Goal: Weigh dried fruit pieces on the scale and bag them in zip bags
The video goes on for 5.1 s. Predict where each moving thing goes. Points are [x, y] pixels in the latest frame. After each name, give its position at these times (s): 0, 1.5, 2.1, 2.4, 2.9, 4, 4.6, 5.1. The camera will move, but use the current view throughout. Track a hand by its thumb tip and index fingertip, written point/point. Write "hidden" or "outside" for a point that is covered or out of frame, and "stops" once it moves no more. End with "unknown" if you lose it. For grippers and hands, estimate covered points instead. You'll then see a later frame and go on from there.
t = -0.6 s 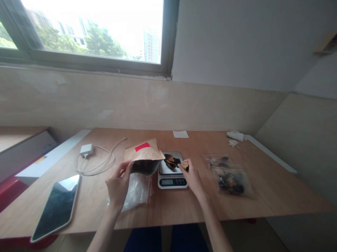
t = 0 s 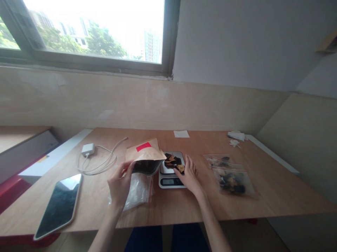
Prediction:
brown paper pouch with red label: [145, 155] [148, 157] [148, 157] [146, 157] [145, 156] [146, 156] [147, 156] [149, 146]
left hand: [134, 164]/[134, 163] [141, 175]/[142, 172] [140, 171]/[141, 168] [137, 168]/[137, 166] [134, 167]/[135, 166] [137, 171]/[137, 169] [138, 170]/[138, 168] [140, 141]/[139, 143]
right hand: [176, 168]/[185, 155] [144, 167]/[141, 159] [157, 178]/[151, 179] [169, 180]/[171, 174] [171, 170]/[165, 168] [144, 185]/[147, 170] [149, 182]/[144, 172] [153, 197]/[146, 189]

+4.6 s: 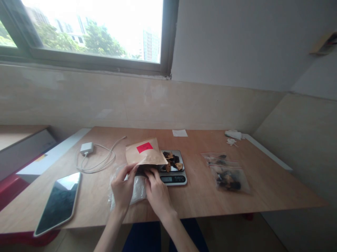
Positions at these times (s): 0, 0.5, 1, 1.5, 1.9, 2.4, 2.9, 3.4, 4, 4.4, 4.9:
brown paper pouch with red label: [145, 155] [147, 145] [139, 131] stops
clear zip bag: hidden hidden hidden [138, 178] [144, 175] [151, 174] [157, 173] [154, 166] [152, 168] [149, 165] [147, 164]
orange and black dried fruit piece: [179, 166] [179, 166] [179, 166] [179, 166] [179, 166] [179, 166] [179, 166] [178, 165] [156, 165] [154, 165] [151, 166]
left hand: [136, 167]/[137, 166] [138, 140]/[138, 142] [140, 157]/[140, 158] [148, 177]/[147, 180] [150, 177]/[149, 183] [154, 178]/[151, 186] [144, 169]/[140, 176] [148, 163]/[148, 170] [146, 167]/[147, 173] [146, 169]/[147, 177] [141, 167]/[145, 170]
right hand: [148, 180]/[142, 169] [152, 193]/[144, 186] [158, 197]/[149, 194] [158, 193]/[150, 192] [158, 189]/[154, 185] [165, 177]/[158, 183] [174, 174]/[171, 180] [179, 169]/[176, 162] [155, 166]/[155, 161] [151, 169]/[147, 167] [166, 170]/[161, 163]

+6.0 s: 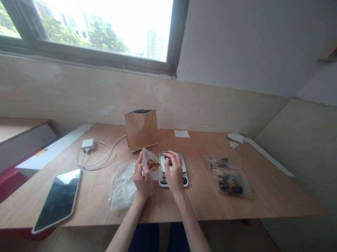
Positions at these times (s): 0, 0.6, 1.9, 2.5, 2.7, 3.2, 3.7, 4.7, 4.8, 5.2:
clear zip bag: [151, 165] [152, 166] [151, 165] [149, 163] [149, 163] [150, 161] [151, 161] [164, 164] [166, 166] [168, 170]
bunch of dark dried fruit pieces: [171, 160] [171, 160] [156, 159] [151, 160] [150, 160] [149, 160] [151, 161] [166, 166] stops
left hand: [144, 167]/[149, 161] [144, 166]/[148, 158] [145, 166]/[150, 161] [144, 165]/[145, 156] [144, 164]/[147, 158] [142, 164]/[145, 157] [142, 164]/[147, 160] [148, 159]/[145, 154] [151, 159]/[150, 154] [158, 163]/[160, 160]
right hand: [168, 159]/[163, 154] [169, 162]/[168, 159] [152, 158]/[153, 154] [149, 161]/[149, 157] [149, 158]/[150, 153] [161, 155]/[159, 155] [161, 161]/[157, 154] [179, 161]/[175, 158] [180, 161]/[176, 158] [180, 169]/[174, 162]

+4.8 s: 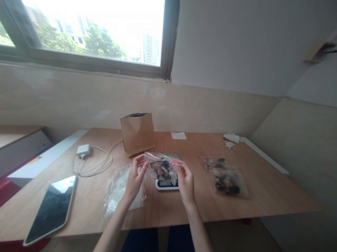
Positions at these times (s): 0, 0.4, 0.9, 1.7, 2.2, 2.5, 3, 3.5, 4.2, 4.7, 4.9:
clear zip bag: [162, 169] [164, 172] [166, 175] [167, 180] [167, 180] [166, 184] [165, 187] stops
bunch of dark dried fruit pieces: [163, 169] [163, 170] [165, 175] [165, 179] [164, 179] [163, 186] [161, 189] [161, 189] stops
left hand: [147, 162]/[146, 157] [154, 166]/[156, 163] [149, 167]/[153, 167] [151, 173]/[157, 172] [150, 173]/[154, 171] [148, 172]/[152, 175] [149, 174]/[150, 179] [148, 175]/[150, 178] [150, 176]/[151, 176] [151, 177]/[150, 179] [150, 176]/[149, 178]
right hand: [176, 163]/[172, 160] [176, 171]/[170, 164] [187, 166]/[178, 164] [183, 169]/[175, 163] [185, 170]/[177, 163] [188, 171]/[179, 174] [184, 176]/[180, 177] [185, 176]/[181, 177] [186, 176]/[181, 177] [180, 178]/[178, 179] [180, 178]/[178, 179]

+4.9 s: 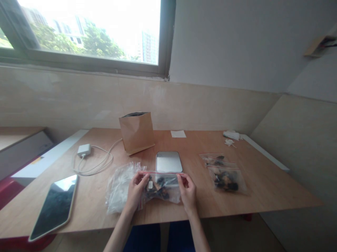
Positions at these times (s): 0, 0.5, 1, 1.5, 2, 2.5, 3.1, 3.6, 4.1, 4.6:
left hand: [149, 174]/[148, 176] [152, 175]/[153, 175] [152, 176]/[153, 176] [152, 176]/[154, 176] [154, 177]/[154, 178] [154, 178]/[155, 178] [156, 179]/[157, 179] [156, 178]/[157, 179] [157, 180]/[157, 182] [158, 181]/[158, 183]
right hand: [179, 176]/[177, 176] [181, 176]/[178, 176] [181, 176]/[178, 175] [177, 176]/[174, 177] [176, 177]/[174, 177] [177, 177]/[174, 177] [174, 178]/[172, 178] [174, 178]/[172, 177] [171, 179]/[170, 176] [171, 180]/[170, 179]

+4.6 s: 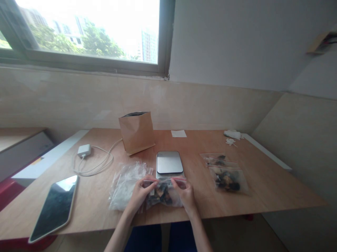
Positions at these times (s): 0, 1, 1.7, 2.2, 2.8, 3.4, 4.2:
right hand: [172, 180]/[171, 180] [173, 178]/[171, 179] [175, 177]/[170, 179] [169, 180]/[167, 182] [169, 179]/[166, 180] [167, 180]/[164, 183] [166, 182]/[164, 184]

